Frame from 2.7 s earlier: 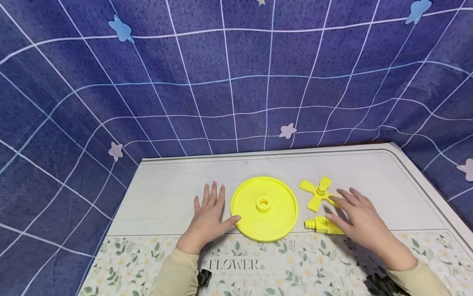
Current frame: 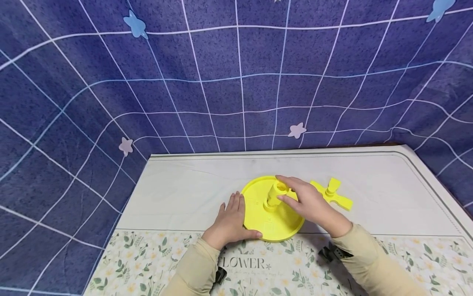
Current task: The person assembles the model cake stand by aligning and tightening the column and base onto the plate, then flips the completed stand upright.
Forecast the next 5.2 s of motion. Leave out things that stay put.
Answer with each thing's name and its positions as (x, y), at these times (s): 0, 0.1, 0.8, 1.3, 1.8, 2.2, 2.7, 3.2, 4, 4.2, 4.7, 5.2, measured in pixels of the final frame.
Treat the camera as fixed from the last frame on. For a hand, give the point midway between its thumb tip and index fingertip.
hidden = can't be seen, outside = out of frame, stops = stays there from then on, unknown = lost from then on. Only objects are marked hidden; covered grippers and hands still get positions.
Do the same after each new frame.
right hand: (272, 187) (270, 187) (264, 189) (264, 183) (262, 189) (263, 192) (263, 184) (262, 190) (262, 185) (262, 190) (262, 193) (263, 186)

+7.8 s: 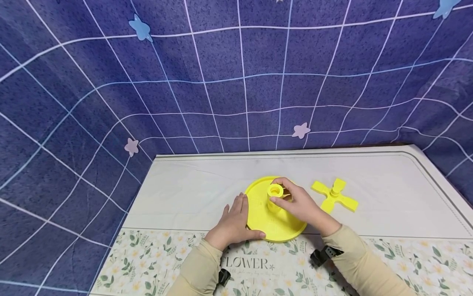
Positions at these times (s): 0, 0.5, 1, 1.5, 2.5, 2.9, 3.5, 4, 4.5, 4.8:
right hand: (266, 192) (266, 192) (265, 190) (266, 192) (265, 189) (266, 191) (266, 192) (266, 191) (289, 185) (333, 187)

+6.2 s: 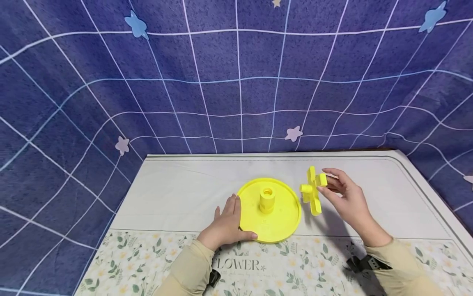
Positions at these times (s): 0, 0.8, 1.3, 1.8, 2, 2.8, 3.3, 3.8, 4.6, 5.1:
yellow cross-shaped base: (313, 190) (272, 182) (269, 184) (267, 188) stops
right hand: (315, 179) (263, 187) (251, 200) (268, 175) (276, 173) (280, 197) (271, 204) (284, 180) (285, 196) (273, 208)

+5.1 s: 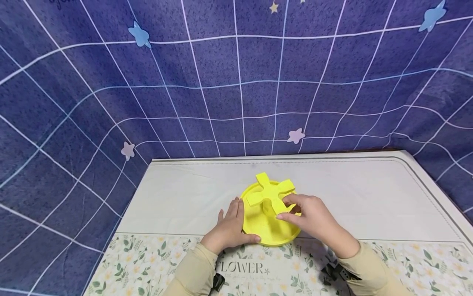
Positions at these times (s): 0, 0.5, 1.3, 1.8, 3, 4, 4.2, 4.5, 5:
right hand: (275, 210) (285, 190) (287, 195) (278, 208) (287, 188) (279, 213) stops

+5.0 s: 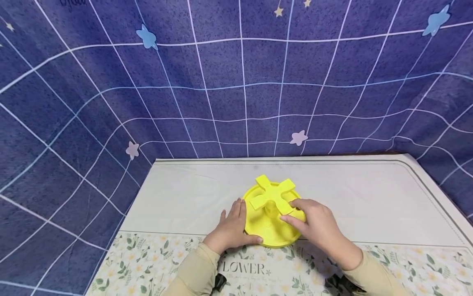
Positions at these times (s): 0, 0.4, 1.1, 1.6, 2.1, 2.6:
left hand: (248, 219) (235, 203) (230, 197) (241, 217) (242, 217) unknown
right hand: (282, 212) (307, 189) (304, 191) (294, 216) (294, 216) unknown

